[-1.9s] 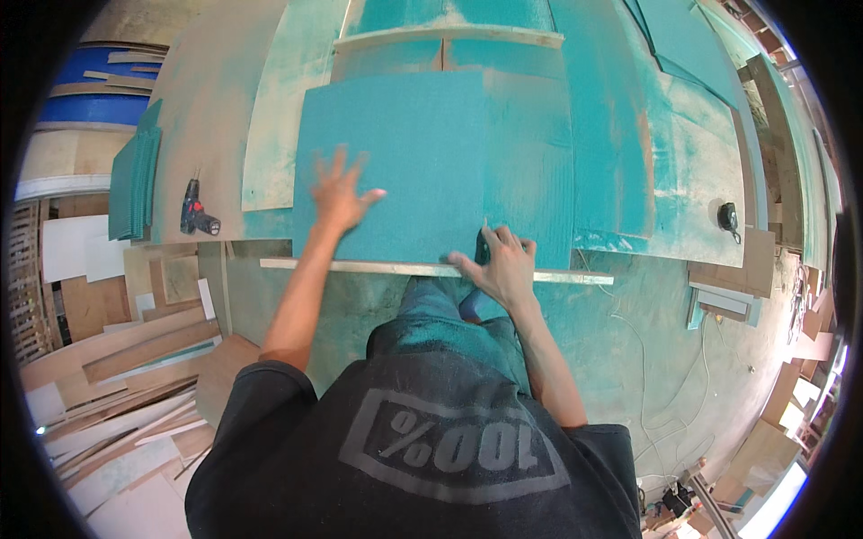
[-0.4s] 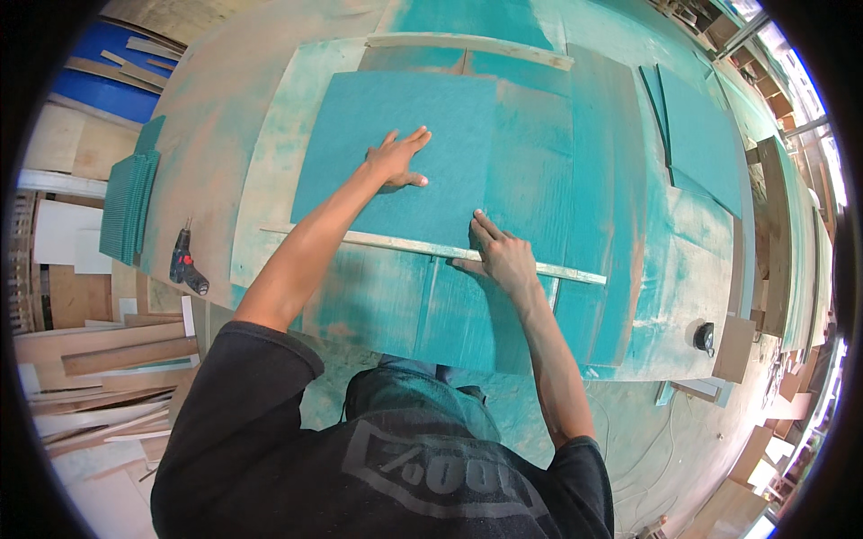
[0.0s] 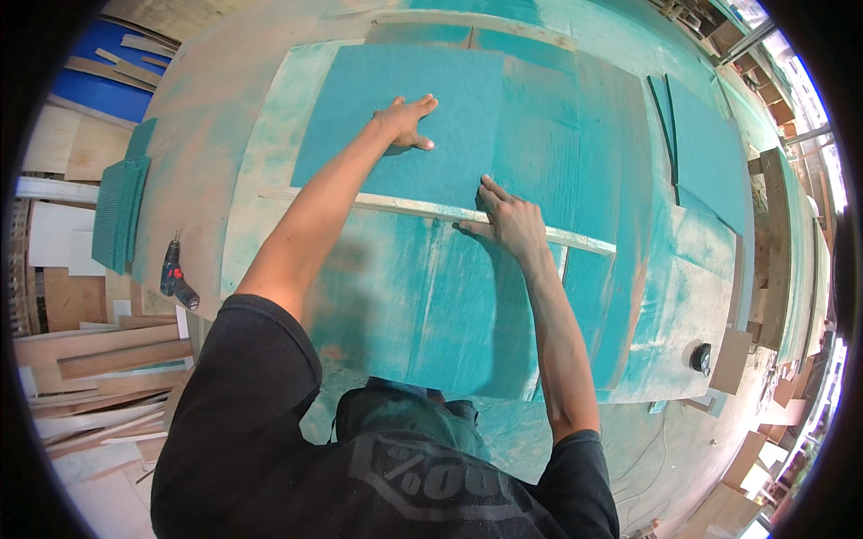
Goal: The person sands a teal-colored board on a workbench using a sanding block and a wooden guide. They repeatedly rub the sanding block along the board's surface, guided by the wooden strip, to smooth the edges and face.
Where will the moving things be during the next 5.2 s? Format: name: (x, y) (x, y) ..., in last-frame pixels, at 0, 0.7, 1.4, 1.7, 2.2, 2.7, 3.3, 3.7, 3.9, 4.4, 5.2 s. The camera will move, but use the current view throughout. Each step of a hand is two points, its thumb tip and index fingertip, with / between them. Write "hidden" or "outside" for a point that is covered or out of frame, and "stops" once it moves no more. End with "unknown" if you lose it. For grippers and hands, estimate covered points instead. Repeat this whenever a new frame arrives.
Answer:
teal square board: (402, 121) (415, 64) (375, 262) (370, 286) (366, 303) (371, 301) (375, 302) stops
sliding sled with wooden guide strips: (440, 212) (451, 131) (401, 375) (400, 393) (396, 404) stops
left hand: (426, 150)/(433, 100) (444, 81)/(445, 53) (397, 296)/(401, 249) (393, 315)/(396, 268) (395, 334)/(395, 285) (311, 283)/(270, 267) (313, 283)/(270, 268) (314, 287)/(273, 271) (316, 287)/(274, 271) (314, 282)/(273, 266) (310, 283)/(275, 267)
right hand: (463, 228)/(486, 193) (479, 149)/(497, 122) (443, 387)/(455, 354) (437, 401)/(450, 370) (434, 412)/(447, 382) (444, 381)/(463, 355) stops

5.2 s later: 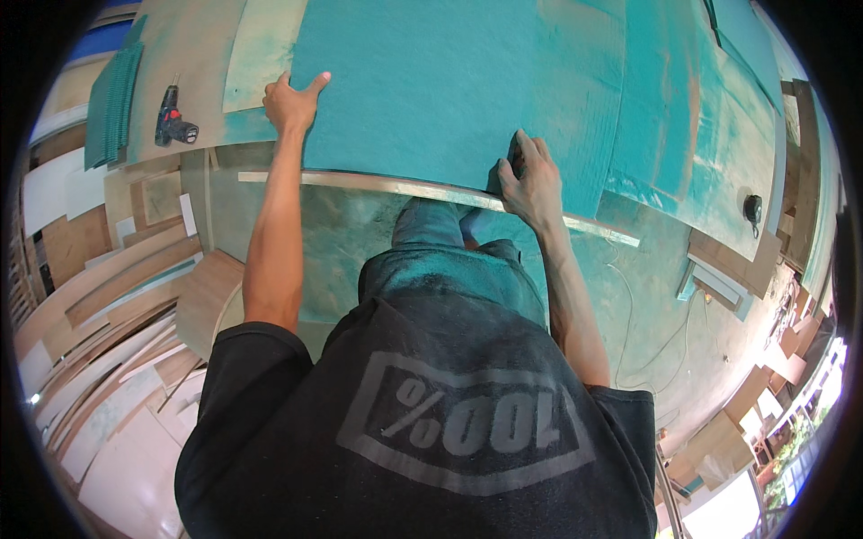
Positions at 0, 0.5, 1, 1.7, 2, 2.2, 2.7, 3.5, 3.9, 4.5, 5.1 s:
teal square board: (415, 78) (413, 86) (414, 79) (414, 73) (411, 77) (413, 75) (411, 71) outside outside outside outside
sliding sled with wooden guide strips: (440, 193) (440, 193) (440, 193) (440, 193) (440, 193) (440, 193) (446, 198) (463, 95) (478, 33) outside (472, 32)
left hand: (331, 77)/(289, 74) (329, 70)/(289, 66) (330, 74)/(286, 73) (329, 76)/(286, 74) (327, 81)/(287, 78) (330, 81)/(284, 77) (432, 106)/(431, 51) (439, 17)/outside outside outside outside
right hand: (505, 162)/(520, 134) (507, 156)/(522, 126) (510, 160)/(524, 131) (505, 165)/(521, 133) (505, 168)/(519, 137) (505, 169)/(518, 140) (474, 216)/(501, 160) (497, 114)/(520, 79) (503, 48)/(527, 24) outside (512, 47)/(528, 21)

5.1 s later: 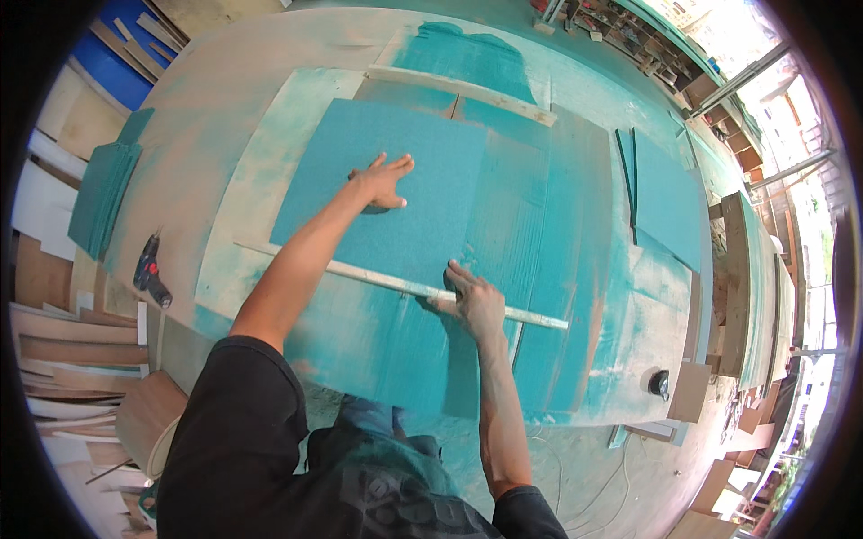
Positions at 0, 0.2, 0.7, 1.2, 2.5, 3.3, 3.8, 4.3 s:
teal square board: (383, 189) (365, 247) (347, 316) (354, 316) (354, 317) (357, 302) (371, 243) (397, 169)
sliding sled with wooden guide strips: (402, 286) (383, 354) (367, 414) (365, 418) (365, 418) (373, 404) (385, 349) (414, 259)
left hand: (399, 206)/(409, 163) (380, 268)/(392, 220) (362, 331)/(372, 282) (296, 293)/(257, 274) (302, 316)/(261, 278) (367, 296)/(362, 252) (379, 242)/(376, 201) (406, 163)/(402, 131)
right hand: (432, 302)/(452, 271) (415, 374)/(434, 341) (399, 432)/(416, 402) (417, 399)/(432, 378) (419, 404)/(433, 383) (399, 417)/(419, 389) (408, 364)/(432, 334) (432, 269)/(454, 247)

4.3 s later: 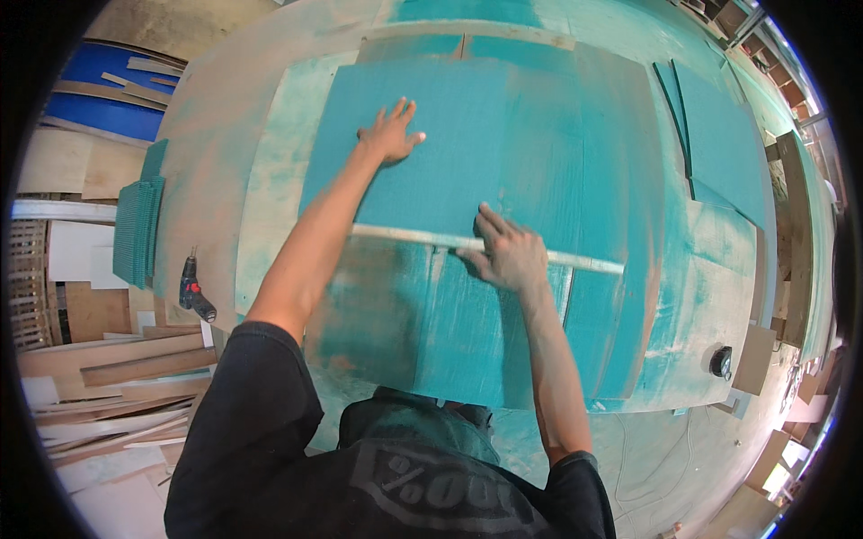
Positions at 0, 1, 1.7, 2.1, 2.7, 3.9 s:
teal square board: (409, 146) (403, 168) (381, 318) (381, 317) (392, 311) (391, 312)
sliding sled with wooden guide strips: (442, 241) (438, 280) (414, 403) stops
left hand: (420, 135)/(410, 102) (419, 173)/(410, 142) (394, 313)/(384, 277) (367, 299)/(344, 270) (320, 286)/(290, 279) (317, 304)/(290, 293)
right hand: (461, 251)/(484, 222) (467, 296)/(486, 277) (438, 424)/(453, 407) (450, 406)/(474, 388) (463, 389)/(480, 367) (460, 394)/(477, 374)

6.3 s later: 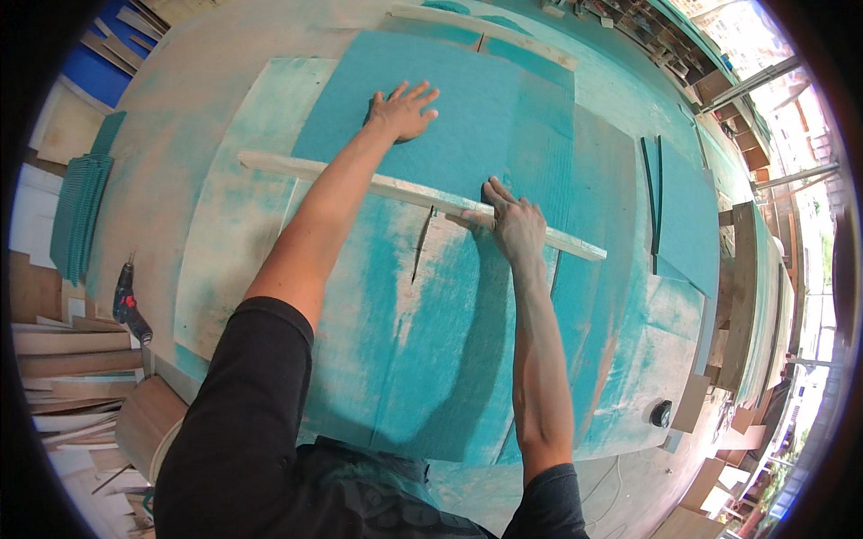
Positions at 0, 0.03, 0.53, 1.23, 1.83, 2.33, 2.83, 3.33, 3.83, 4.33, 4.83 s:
teal square board: (411, 110) (409, 112) (364, 252) (342, 358) (352, 361) (353, 364) (352, 364) (353, 365) (353, 364) (349, 380) (348, 368)
sliding sled with wooden guide strips: (427, 197) (426, 199) (381, 379) (360, 463) (362, 470) stops
left hand: (431, 113)/(433, 90) (431, 115)/(432, 92) (387, 269)/(390, 232) (359, 367)/(360, 331) (284, 336)/(243, 309) (286, 339)/(243, 313) (286, 342)/(242, 315) (288, 339)/(244, 312) (283, 335)/(241, 309) (273, 330)/(232, 297) (273, 330)/(231, 299)
right hand: (465, 216)/(491, 187) (465, 218)/(490, 190) (418, 391)/(450, 358) (393, 468)/(420, 442) (424, 449)/(438, 429) (426, 450)/(441, 431) stops

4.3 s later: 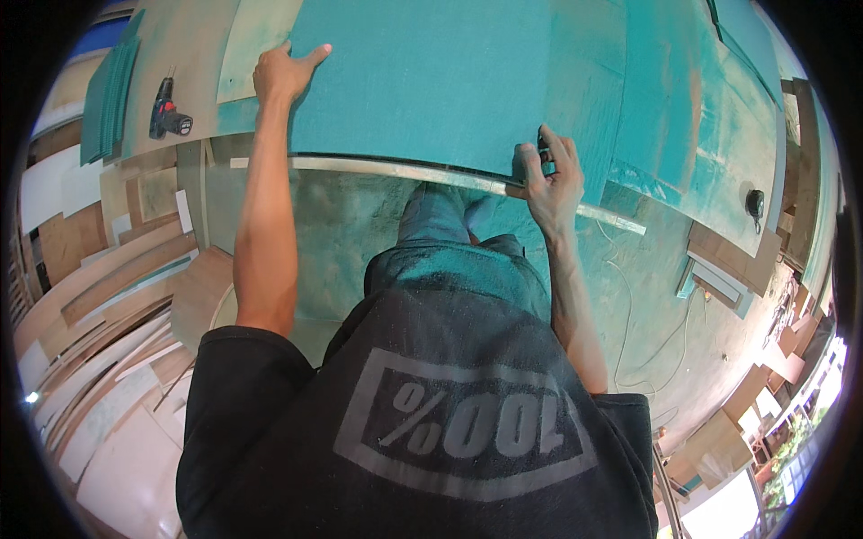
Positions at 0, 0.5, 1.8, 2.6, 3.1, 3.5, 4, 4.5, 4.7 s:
teal square board: (421, 70) (419, 57) (429, 64) (427, 62) (426, 61) (424, 61) (431, 55) (427, 41) (428, 19)
sliding sled with wooden guide strips: (440, 177) (440, 177) (440, 177) (440, 177) (440, 177) (440, 177) (466, 184) (452, 171) (451, 141)
left hand: (331, 52)/(285, 46) (331, 55)/(284, 49) (341, 70)/(297, 60) (339, 71)/(297, 58) (335, 84)/(295, 69) (336, 84)/(294, 73) (426, 107)/(417, 51) (425, 101)/(430, 50) (431, 72)/(434, 22)
right hand: (524, 147)/(540, 129) (519, 152)/(541, 127) (519, 161)/(536, 143) (517, 162)/(535, 147) (521, 153)/(531, 148) (523, 150)/(527, 152) (506, 174)/(525, 151) (483, 189)/(502, 141) (487, 162)/(509, 115)

